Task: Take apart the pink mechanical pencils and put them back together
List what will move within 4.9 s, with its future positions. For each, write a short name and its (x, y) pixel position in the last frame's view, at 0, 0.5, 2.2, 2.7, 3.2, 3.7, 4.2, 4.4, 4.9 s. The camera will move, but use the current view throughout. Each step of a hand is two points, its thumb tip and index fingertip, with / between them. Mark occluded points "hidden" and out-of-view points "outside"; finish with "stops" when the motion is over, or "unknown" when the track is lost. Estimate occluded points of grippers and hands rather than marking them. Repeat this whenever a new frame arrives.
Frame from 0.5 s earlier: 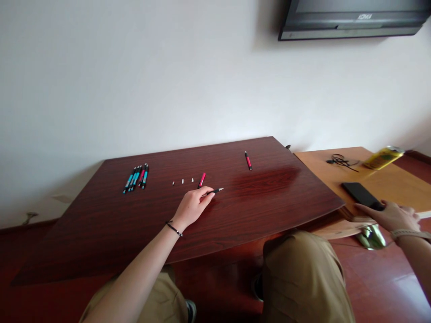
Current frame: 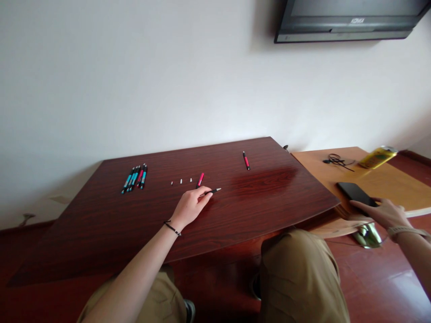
black pencil grip section: (213, 191) (214, 192) (215, 193) (214, 193) (214, 193) (206, 190) (209, 188) (224, 179) (234, 174)
silver cone pencil tip: (219, 189) (220, 190) (220, 191) (219, 192) (220, 192) (212, 187) (215, 185) (230, 175) (239, 172)
black smartphone: hidden (335, 183) (351, 184) (351, 189) (350, 194) stops
left hand: (211, 195)/(213, 194) (211, 196)/(213, 195) (213, 196)/(215, 196) (213, 197)/(214, 197) (213, 197)/(214, 197) (207, 193)/(207, 191) (207, 194)/(204, 195) stops

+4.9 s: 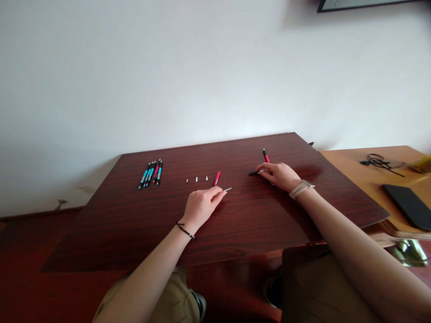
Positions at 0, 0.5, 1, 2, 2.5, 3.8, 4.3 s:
right hand: (260, 172)/(258, 171) (238, 189)/(235, 184) (232, 192)/(231, 189) (247, 178)/(246, 178) (243, 175)/(241, 175) (231, 185)/(227, 184) (229, 186)/(224, 182)

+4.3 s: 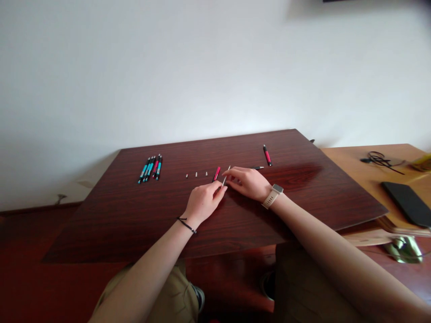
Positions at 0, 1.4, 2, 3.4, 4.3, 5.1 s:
black pencil grip section: (256, 168) hidden hidden (227, 180) (227, 189) (221, 183)
silver cone pencil tip: (261, 167) hidden hidden hidden hidden (216, 183)
left hand: (225, 188)/(222, 193) (225, 189)/(223, 195) (224, 189)/(223, 196) (222, 188)/(222, 189) (219, 185)/(217, 193) (214, 179)/(211, 192)
right hand: (229, 181)/(223, 177) (237, 174)/(231, 171) (243, 169)/(240, 173) (227, 180)/(226, 176) (222, 179)/(239, 195) (223, 185)/(227, 183)

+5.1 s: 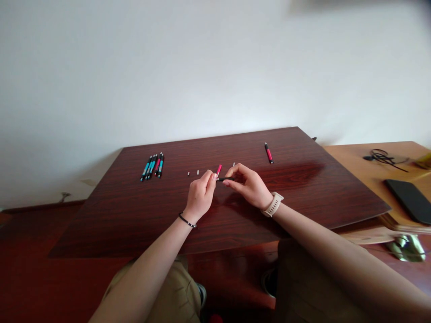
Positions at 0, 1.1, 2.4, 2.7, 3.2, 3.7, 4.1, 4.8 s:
black pencil grip section: (223, 179) (222, 181) (222, 187) (241, 172) (263, 161) (257, 164) stops
silver cone pencil tip: (218, 179) hidden hidden hidden (183, 168) (177, 174) stops
left hand: (215, 176)/(212, 189) (214, 174)/(216, 189) (220, 179)/(220, 193) (214, 176)/(213, 189) (184, 169)/(182, 167) (175, 176)/(179, 173) (177, 175)/(181, 173) (178, 176)/(182, 171)
right hand: (224, 182)/(228, 180) (218, 190)/(220, 178) (221, 187)/(223, 192) (240, 168)/(236, 174) (263, 163)/(265, 162) (259, 167)/(255, 161) (256, 170)/(254, 164) (257, 171)/(252, 162)

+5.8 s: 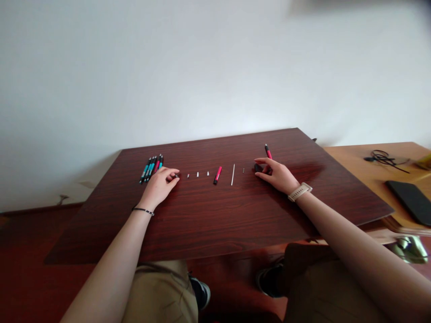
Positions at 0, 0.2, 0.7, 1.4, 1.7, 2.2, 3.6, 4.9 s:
left hand: (179, 177)/(180, 173) (179, 177)/(181, 173) (178, 178)/(181, 172) (214, 200)/(218, 192) (243, 241)/(248, 205) (243, 242)/(248, 206) (224, 207)/(229, 185) (177, 179)/(181, 177)
right hand: (257, 174)/(255, 161) (257, 174)/(255, 160) (256, 174)/(256, 159) (240, 210)/(235, 210) (234, 242)/(220, 224) (234, 242)/(221, 225) (234, 240)/(218, 221) (250, 182)/(243, 169)

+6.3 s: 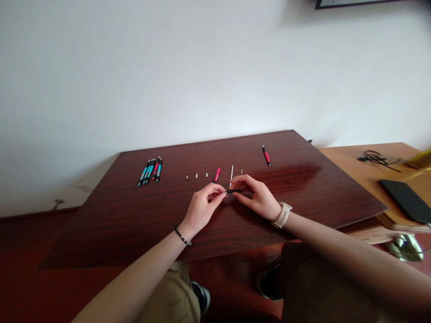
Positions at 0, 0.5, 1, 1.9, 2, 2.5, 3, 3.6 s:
right hand: (235, 195)/(231, 183) (235, 195)/(232, 183) (235, 194)/(233, 183) (235, 194)/(233, 186) (235, 193)/(233, 185) (235, 188)/(236, 192) (237, 184)/(240, 199) (235, 189)/(237, 194)

